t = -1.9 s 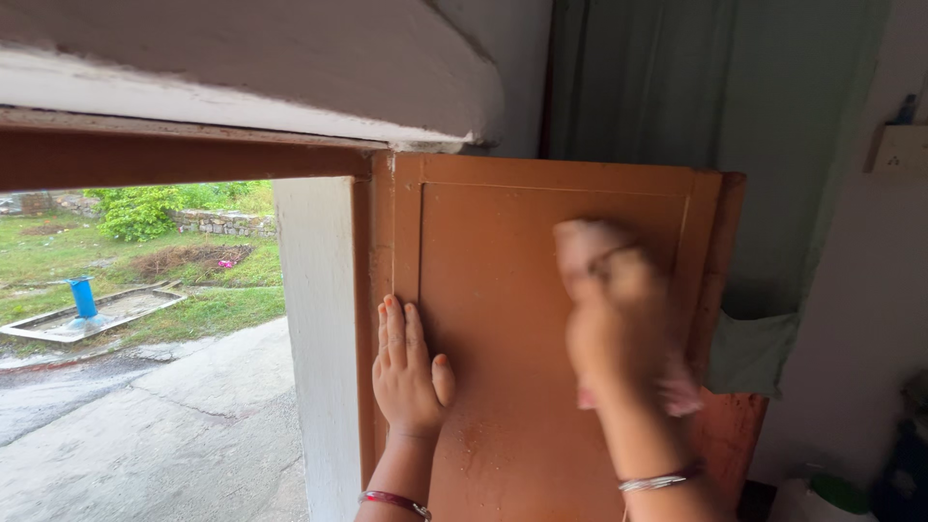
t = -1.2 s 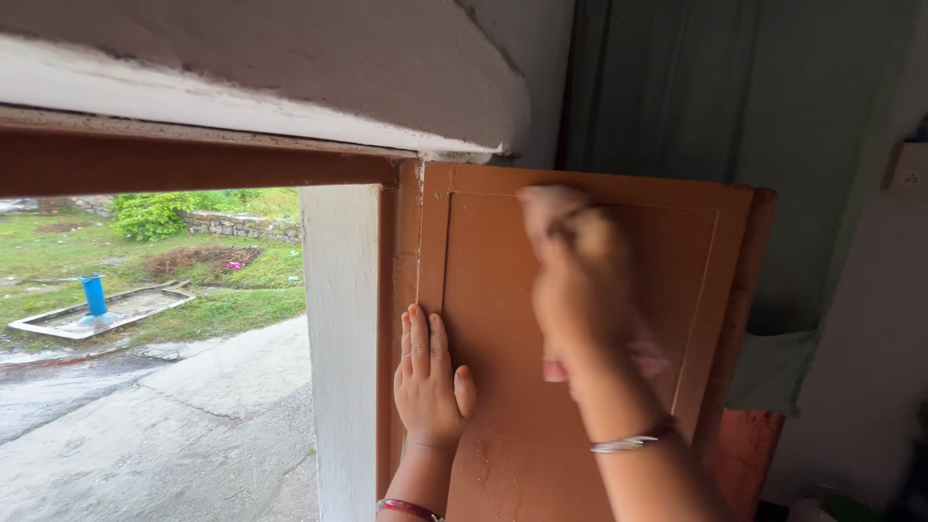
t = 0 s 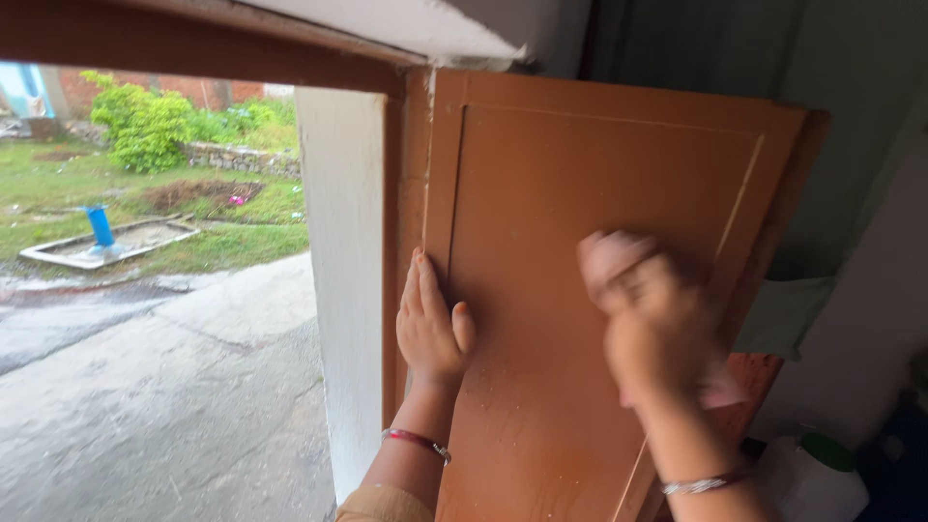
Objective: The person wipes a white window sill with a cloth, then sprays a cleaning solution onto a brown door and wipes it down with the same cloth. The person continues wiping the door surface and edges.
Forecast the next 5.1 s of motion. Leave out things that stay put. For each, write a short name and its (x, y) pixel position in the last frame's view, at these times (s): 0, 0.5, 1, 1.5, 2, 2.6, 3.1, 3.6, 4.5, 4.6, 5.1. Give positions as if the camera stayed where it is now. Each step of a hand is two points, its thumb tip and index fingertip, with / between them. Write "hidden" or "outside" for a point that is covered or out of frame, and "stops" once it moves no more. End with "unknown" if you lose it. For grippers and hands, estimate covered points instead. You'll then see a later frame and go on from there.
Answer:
pink cloth: (645, 302) (639, 370) (707, 358) (709, 333) (672, 294) (581, 267) (509, 240) (491, 262) (490, 296) (495, 306) (526, 343)
left hand: (459, 297)/(418, 257) (463, 302)/(425, 261) (457, 304)/(422, 263) (446, 299)/(417, 266) (426, 296)/(421, 270) (349, 303)/(423, 277) (341, 306)/(416, 277) (348, 311)/(414, 285) (351, 304)/(410, 286) (353, 300)/(412, 292) (369, 358)/(426, 348)
right hand: (603, 278)/(623, 274) (597, 359)/(592, 336) (681, 341)/(682, 325) (684, 324)/(671, 315) (641, 279)/(672, 266) (550, 262)/(560, 229) (456, 241)/(450, 230) (441, 259)/(429, 233) (418, 296)/(410, 279) (425, 315)/(412, 299) (460, 346)/(453, 333)

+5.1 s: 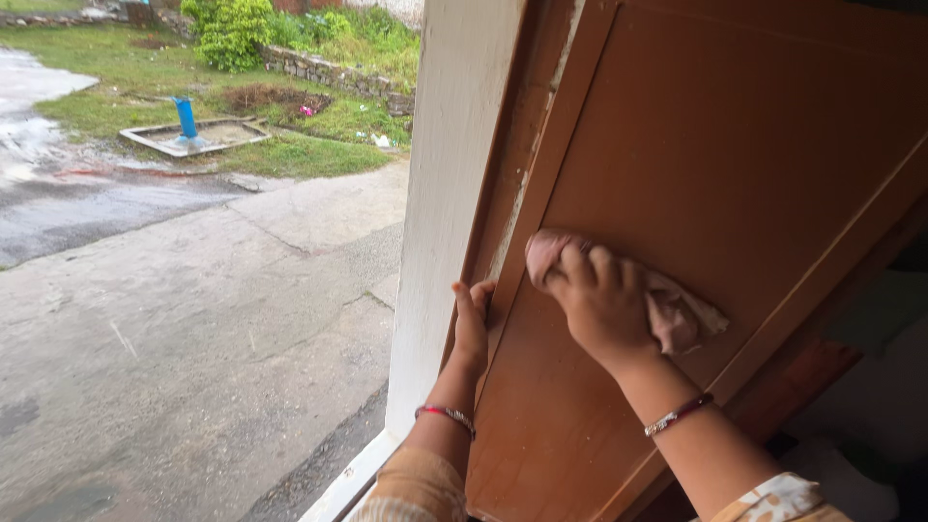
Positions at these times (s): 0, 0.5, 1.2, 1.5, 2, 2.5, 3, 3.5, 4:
pink cloth: (621, 287) (682, 270) (683, 300) (728, 291) (667, 311) (607, 343) (611, 291) (605, 224) (611, 187)
left hand: (457, 283)/(504, 284) (476, 257)/(515, 251) (480, 256)/(517, 253) (475, 258)/(511, 255) (462, 258)/(512, 254) (458, 258)/(514, 251) (458, 258)/(522, 254) (465, 274)/(515, 278) (469, 280)/(510, 282)
right hand: (555, 280)/(548, 268) (634, 252)/(663, 233) (633, 289)/(647, 260) (685, 275)/(706, 255) (627, 299)/(641, 264) (560, 330)/(550, 313) (557, 281)/(547, 270) (550, 217)/(556, 182) (566, 184)/(562, 169)

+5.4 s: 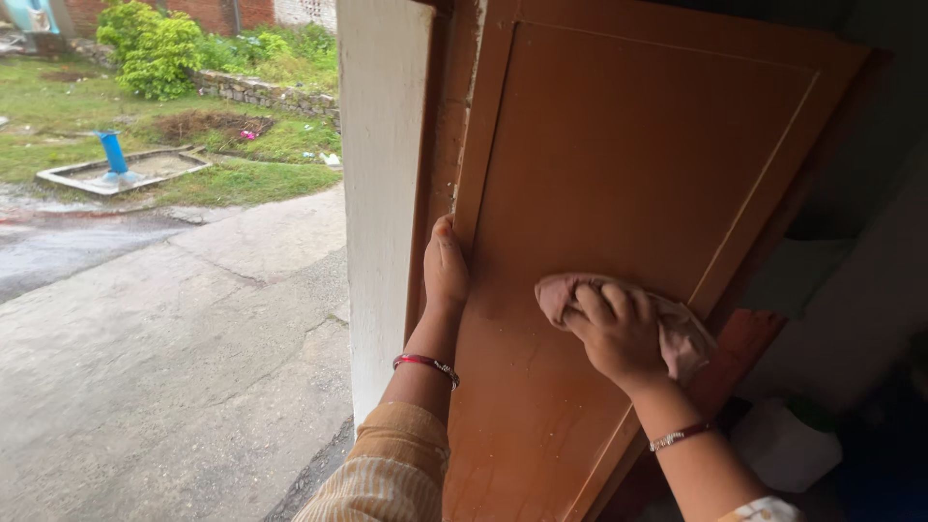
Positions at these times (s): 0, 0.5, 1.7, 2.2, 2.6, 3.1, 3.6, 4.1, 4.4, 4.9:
pink cloth: (626, 316) (664, 306) (705, 334) (705, 292) (659, 339) (631, 381) (601, 366) (600, 340) (659, 321) (698, 356)
left hand: (442, 227)/(461, 216) (445, 233)/(464, 218) (405, 237)/(440, 232) (409, 285)/(445, 283) (411, 283)/(451, 286) (412, 286)/(446, 279) (413, 286)/(429, 279) (417, 287)/(435, 280) (417, 289)/(438, 278) (420, 285)/(457, 286)
right hand: (572, 316)/(560, 302) (637, 293)/(651, 275) (683, 331)/(681, 315) (687, 292)/(682, 277) (635, 332)/(663, 311) (590, 370)/(592, 356) (559, 356)/(561, 349) (564, 330)/(554, 315) (635, 315)/(640, 309) (675, 345)/(674, 337)

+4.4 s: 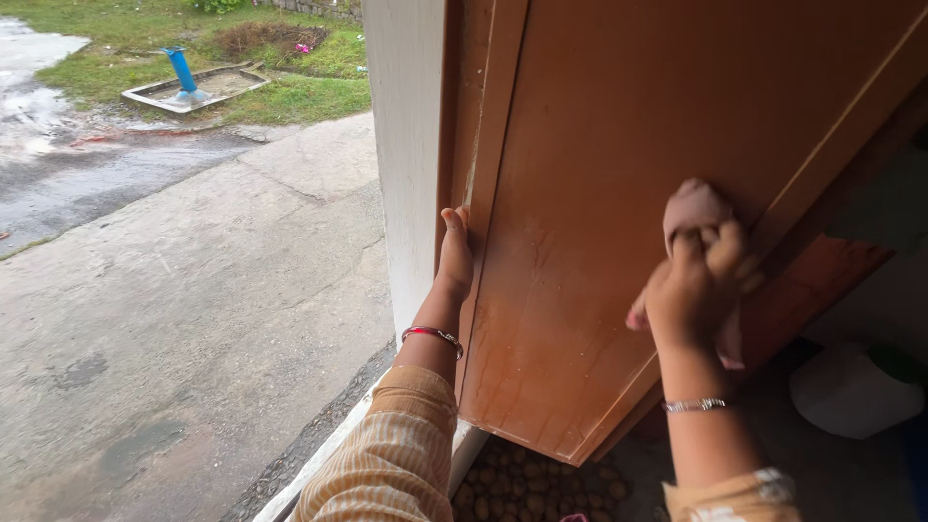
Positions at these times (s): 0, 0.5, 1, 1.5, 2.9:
pink cloth: (696, 258) (735, 297) (732, 277) (628, 282) (546, 235)
left hand: (447, 212)/(472, 203) (450, 208)/(490, 211) (450, 210)/(489, 209) (447, 211)/(475, 202) (420, 212)/(497, 211)
right hand: (669, 250)/(676, 245) (711, 284)/(712, 277) (712, 261)/(740, 242) (588, 272)/(583, 250) (517, 233)/(514, 212)

